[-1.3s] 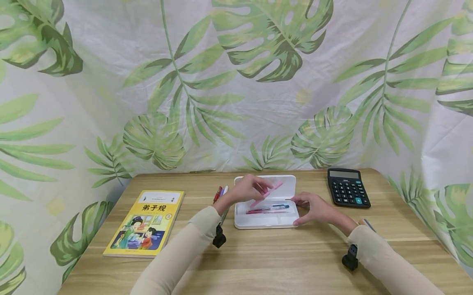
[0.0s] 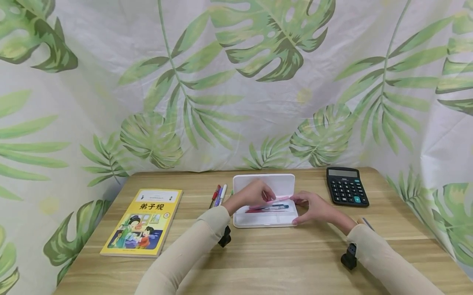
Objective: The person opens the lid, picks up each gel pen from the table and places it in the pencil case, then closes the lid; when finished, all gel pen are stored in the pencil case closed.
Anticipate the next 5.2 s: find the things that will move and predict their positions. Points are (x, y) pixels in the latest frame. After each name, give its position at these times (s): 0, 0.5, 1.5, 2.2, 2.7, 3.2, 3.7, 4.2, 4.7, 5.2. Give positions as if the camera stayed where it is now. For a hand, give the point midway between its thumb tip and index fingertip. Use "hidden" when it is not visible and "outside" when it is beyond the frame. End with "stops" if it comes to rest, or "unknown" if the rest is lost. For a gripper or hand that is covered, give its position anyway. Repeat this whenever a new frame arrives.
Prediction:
red gel pen: (214, 197) (214, 197) (214, 197) (214, 197) (212, 203) (203, 204) (203, 203) (229, 197) (257, 200) (269, 205)
left hand: (262, 201) (262, 199) (224, 191) (205, 197) (206, 198) (197, 201) (195, 200) (220, 196) (247, 200) (257, 202)

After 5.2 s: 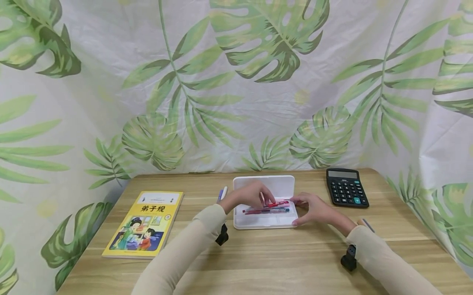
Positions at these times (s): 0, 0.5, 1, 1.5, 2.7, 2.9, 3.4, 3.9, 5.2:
purple gel pen: (220, 196) (220, 196) (220, 196) (220, 196) (211, 207) (208, 207) (202, 211) (202, 213) (258, 203)
left hand: (257, 204) (260, 203) (248, 196) (220, 195) (208, 201) (204, 202) (197, 206) (197, 208) (251, 201)

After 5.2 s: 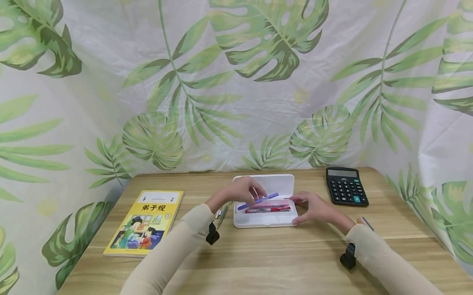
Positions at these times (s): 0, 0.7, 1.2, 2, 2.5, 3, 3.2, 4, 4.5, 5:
purple gel pen: (258, 202) (268, 205) stops
white gel pen: (219, 212) (219, 212) (219, 212) (219, 212) (220, 200) (217, 199) (215, 201) (206, 208) (212, 207) (232, 205)
left hand: (251, 200) (260, 200) (244, 195) (212, 196) (215, 198) (212, 198) (210, 200) (201, 206) (205, 205) (224, 204)

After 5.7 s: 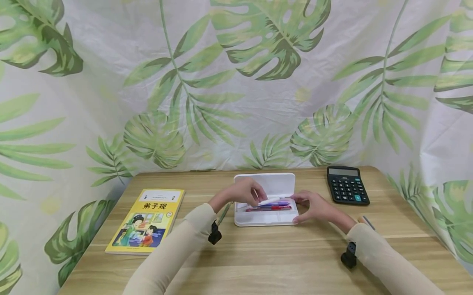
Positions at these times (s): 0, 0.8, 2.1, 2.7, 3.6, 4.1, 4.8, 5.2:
left hand: (251, 203) (257, 203) (243, 194) (223, 196) (221, 202) (222, 202) (215, 204) (212, 205)

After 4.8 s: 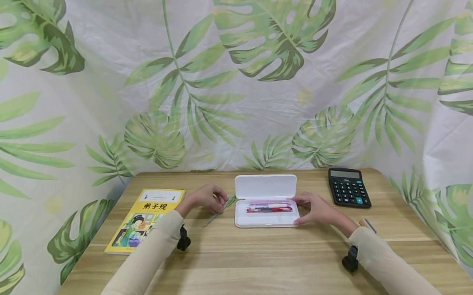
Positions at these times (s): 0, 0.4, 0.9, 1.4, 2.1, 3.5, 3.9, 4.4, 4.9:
green gel pen: (220, 211) (217, 212) (215, 212) (214, 211) (241, 201) (269, 202) stops
left hand: (216, 205) (213, 206) (211, 206) (211, 205) (236, 198) (263, 198) (263, 197) (261, 188) (257, 170)

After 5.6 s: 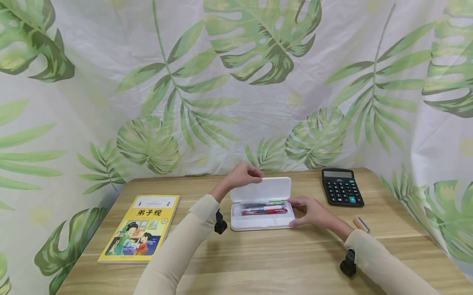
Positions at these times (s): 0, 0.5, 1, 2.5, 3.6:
left hand: (254, 179) (255, 183) (255, 192) (255, 217) (255, 219)

